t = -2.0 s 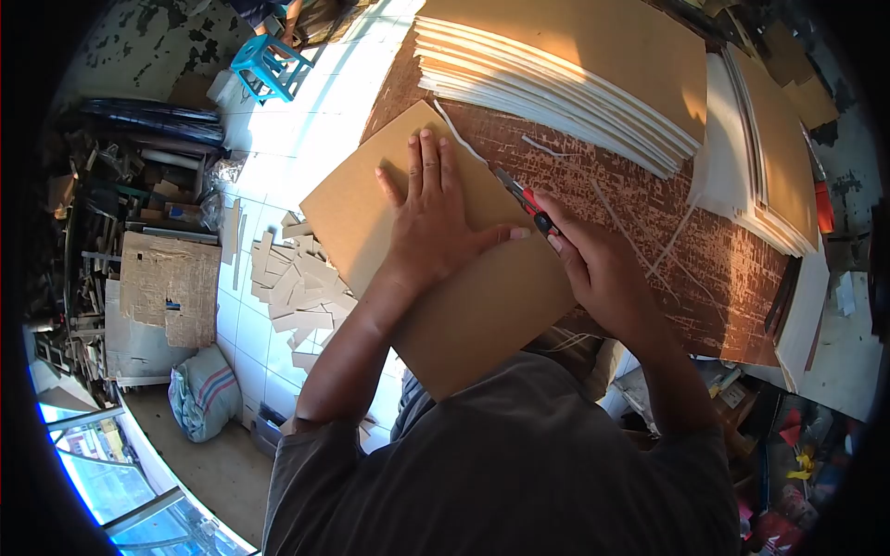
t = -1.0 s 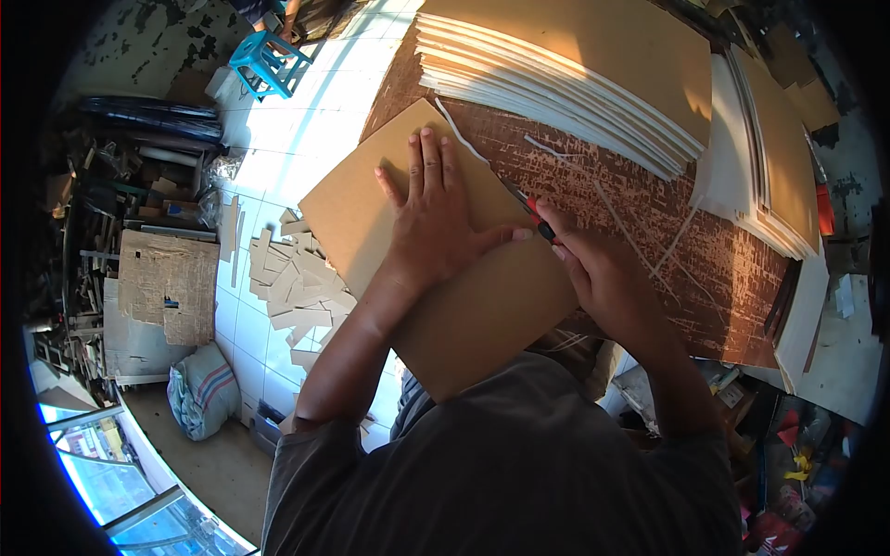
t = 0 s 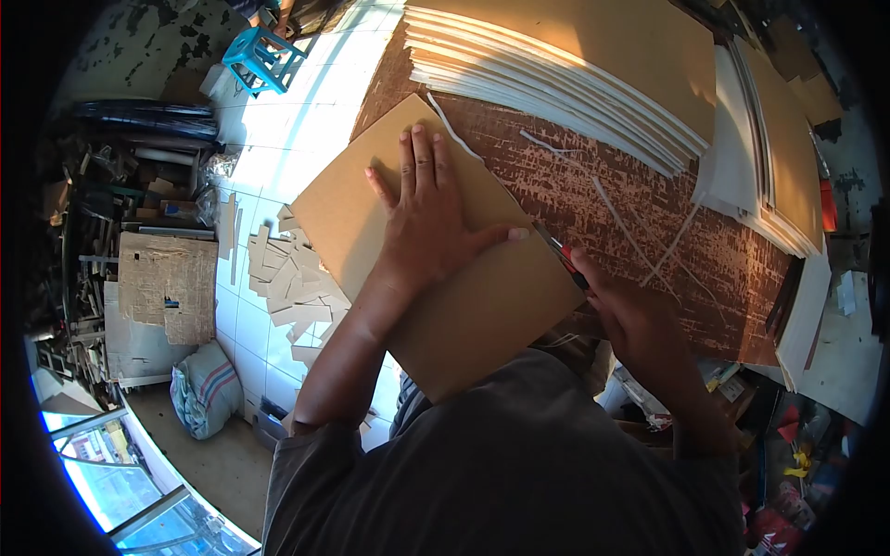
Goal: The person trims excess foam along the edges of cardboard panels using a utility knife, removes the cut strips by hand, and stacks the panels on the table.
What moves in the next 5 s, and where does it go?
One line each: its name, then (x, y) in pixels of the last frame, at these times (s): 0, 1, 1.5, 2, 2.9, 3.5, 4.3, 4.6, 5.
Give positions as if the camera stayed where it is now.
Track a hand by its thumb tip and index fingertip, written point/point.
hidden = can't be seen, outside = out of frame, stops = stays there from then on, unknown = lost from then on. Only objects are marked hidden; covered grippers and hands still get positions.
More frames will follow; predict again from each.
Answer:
red utility knife: (570, 264) (645, 269) (654, 251) (674, 242) (687, 236) (688, 235) (691, 233) (694, 242) (694, 242)
wavy white foam strip: (452, 131) (452, 131) (462, 123) (472, 121) (485, 151) (493, 169) (493, 124) (504, 129) (511, 133)
right hand: (600, 306)/(583, 256) (655, 312)/(656, 262) (663, 292)/(666, 244) (677, 271)/(691, 237) (688, 262)/(703, 237) (689, 258)/(705, 232) (691, 259)/(711, 236) (660, 271)/(676, 257) (597, 292)/(604, 283)

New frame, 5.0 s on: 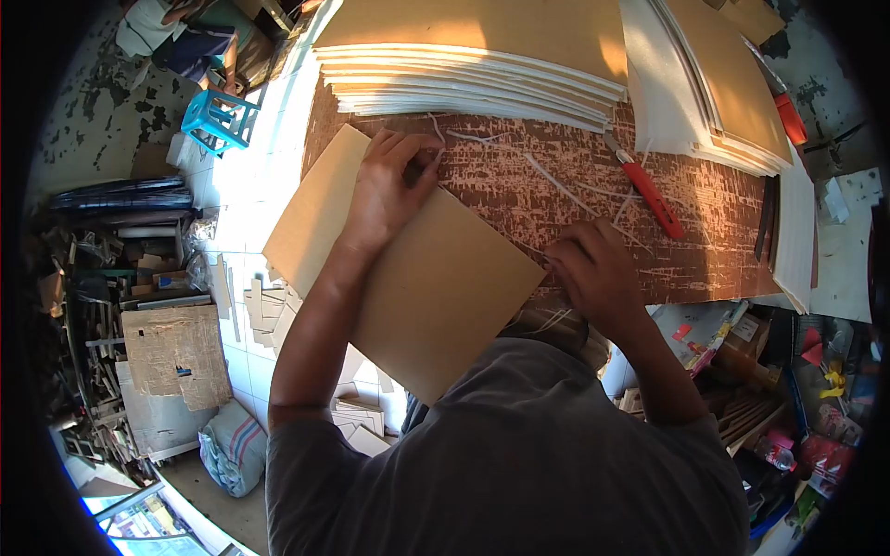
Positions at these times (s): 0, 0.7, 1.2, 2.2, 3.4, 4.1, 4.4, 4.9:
foam-backed cardboard panel: (403, 264) (403, 264) (403, 264) (403, 264) (404, 261) (374, 251) (359, 233) (361, 241)
wavy white foam strip: (439, 136) (438, 137) (448, 140) hidden (600, 162) stops
left hand: (427, 165)/(439, 143) (430, 156)/(431, 144) (443, 169)/(431, 162) (487, 236)/(507, 218) (282, 228)/(272, 230) (240, 282)/(240, 274) (257, 313)/(254, 306) (287, 338)/(277, 339)
right hand: (555, 264)/(558, 252) (591, 202)/(598, 194) (646, 205)/(652, 195) (543, 243)/(544, 206) (491, 354)/(482, 352) (497, 291)/(490, 292) (501, 224)/(491, 203) (675, 208)/(685, 190)

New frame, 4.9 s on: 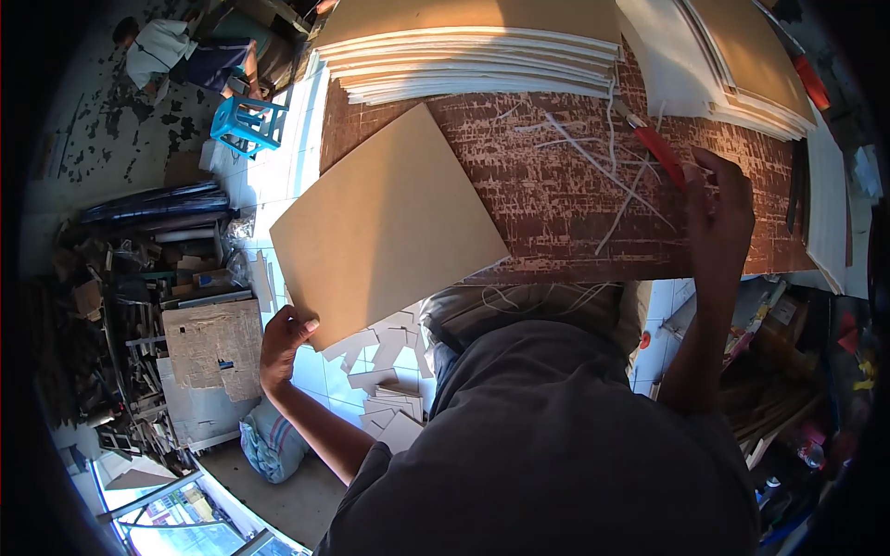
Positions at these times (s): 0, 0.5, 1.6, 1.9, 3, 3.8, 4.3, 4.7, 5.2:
foam-backed cardboard panel: (385, 225) (381, 230) (376, 252) (396, 249) (408, 245) (415, 251) stops
red utility knife: (658, 150) (656, 147) (667, 146) (635, 159) (613, 204) (574, 204) (540, 197) (419, 133) (388, 121)
left hand: (314, 320)/(306, 322) (286, 283)/(294, 273) (394, 352)/(419, 329) (426, 341)/(478, 316) (388, 160)/(349, 128) (396, 163)/(352, 132) (388, 162)/(348, 134) (385, 162)/(349, 133) unknown
right hand: (691, 170)/(700, 151) (675, 177)/(683, 152) (666, 184)/(677, 161) (644, 206)/(656, 179) (626, 236)/(623, 190) (591, 235)/(586, 188) (564, 222)/(550, 174) (430, 151)/(407, 121) (392, 129)/(376, 109)

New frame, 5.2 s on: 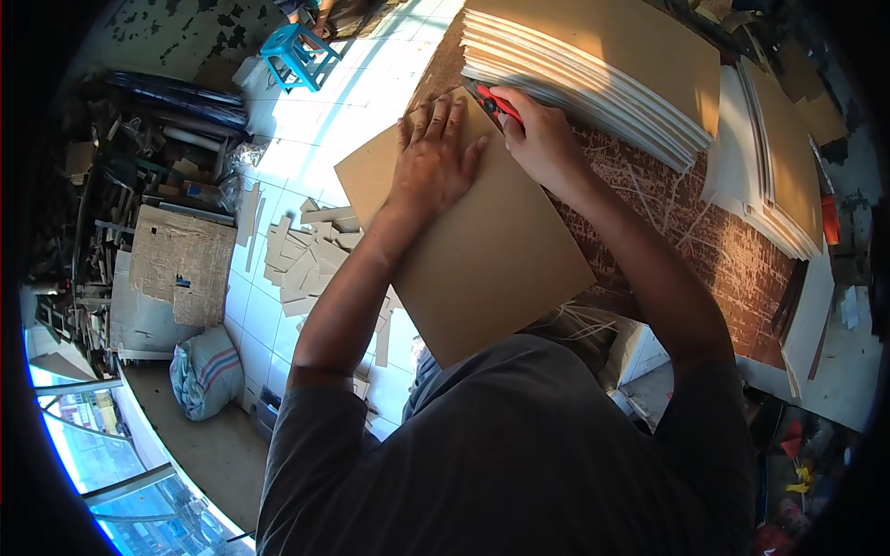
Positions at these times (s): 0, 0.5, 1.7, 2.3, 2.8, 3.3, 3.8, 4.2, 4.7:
foam-backed cardboard panel: (467, 231) (467, 230) (465, 229) (460, 224) (421, 215) (391, 199) (396, 200) (411, 205) (423, 200)
red utility knife: (498, 106) (489, 106) (591, 199) (659, 228) stops
right hand: (505, 115)/(497, 90) (505, 119)/(490, 98) (607, 226)/(598, 177) (661, 258)/(663, 226) stops

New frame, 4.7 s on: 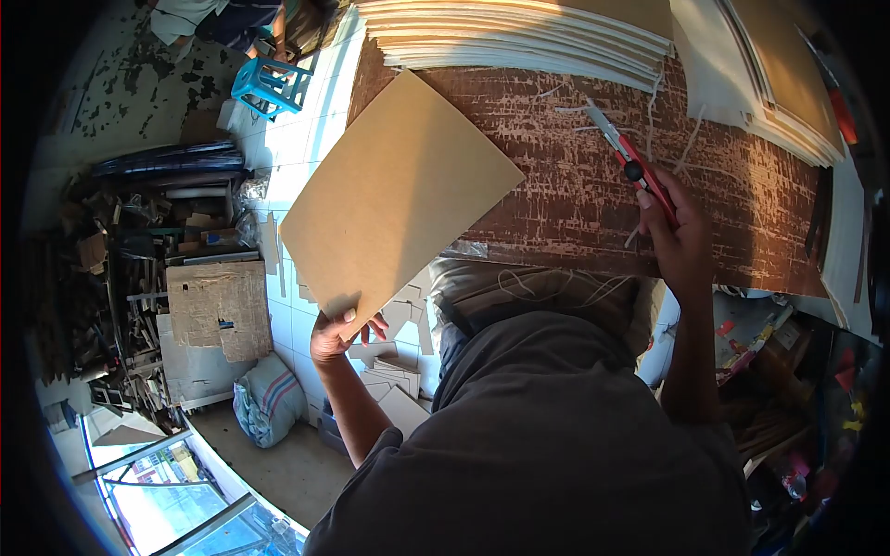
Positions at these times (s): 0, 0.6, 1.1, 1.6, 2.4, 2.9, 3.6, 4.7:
foam-backed cardboard panel: (392, 199) (392, 195) (389, 195) (324, 171) (372, 223) (386, 223) (369, 197) (415, 236)
red utility knife: (633, 163) (633, 164) (633, 163) (633, 165) (633, 165) (634, 165) (629, 165) (682, 112)
left hand: (350, 313)/(372, 297) (307, 291)/(322, 264) (298, 266)/(309, 242) (243, 278)/(233, 256) (260, 307)/(247, 287) (268, 268)/(283, 252) (256, 268)/(246, 250) (260, 270)/(243, 244)
right hand: (643, 195)/(641, 166) (644, 197)/(642, 167) (643, 197)/(643, 165) (644, 196)/(643, 166) (644, 196)/(642, 166) (643, 198)/(645, 169) (641, 198)/(644, 173) (629, 198)/(629, 147)

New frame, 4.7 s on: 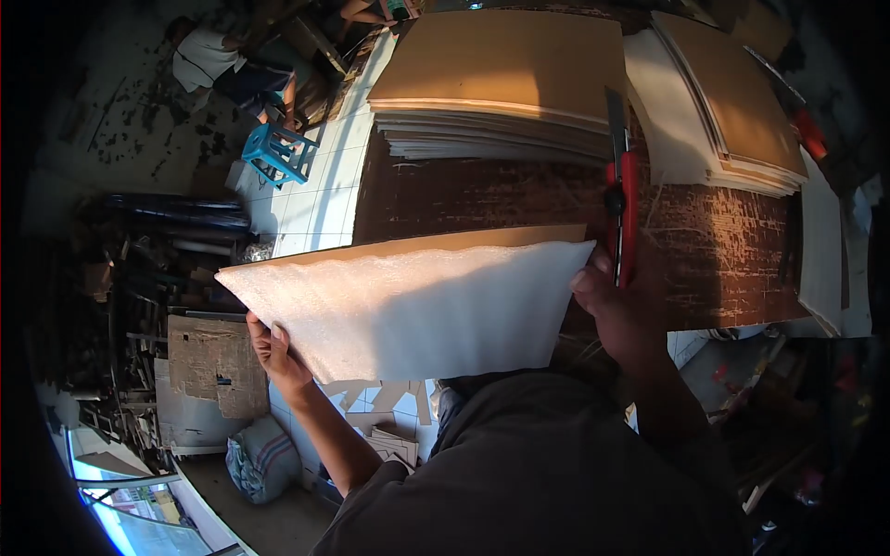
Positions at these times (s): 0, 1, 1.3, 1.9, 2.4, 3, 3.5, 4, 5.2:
foam-backed cardboard panel: (417, 306) (414, 313) (412, 312) (409, 301) (412, 295) (241, 229) (276, 250) (381, 263) (406, 288)
red utility knife: (623, 192) (622, 209) (632, 214) (638, 201) (636, 200) (649, 199) (635, 211) (639, 224) (612, 266)
left hand: (279, 327)/(264, 303) (284, 331)/(269, 299) (287, 327)/(274, 301) (292, 321)/(281, 293) (294, 312)/(282, 287) (194, 358)/(181, 347) (258, 334)/(236, 321) (387, 360)/(400, 325) (389, 215)/(355, 179)
right hand: (579, 268)/(585, 226) (567, 256)/(591, 270) (579, 250)/(599, 256) (594, 240)/(610, 232) (594, 236)/(610, 237) (626, 233)/(618, 232) (612, 244)/(600, 245) (617, 252)/(604, 255) (599, 297)/(589, 283)

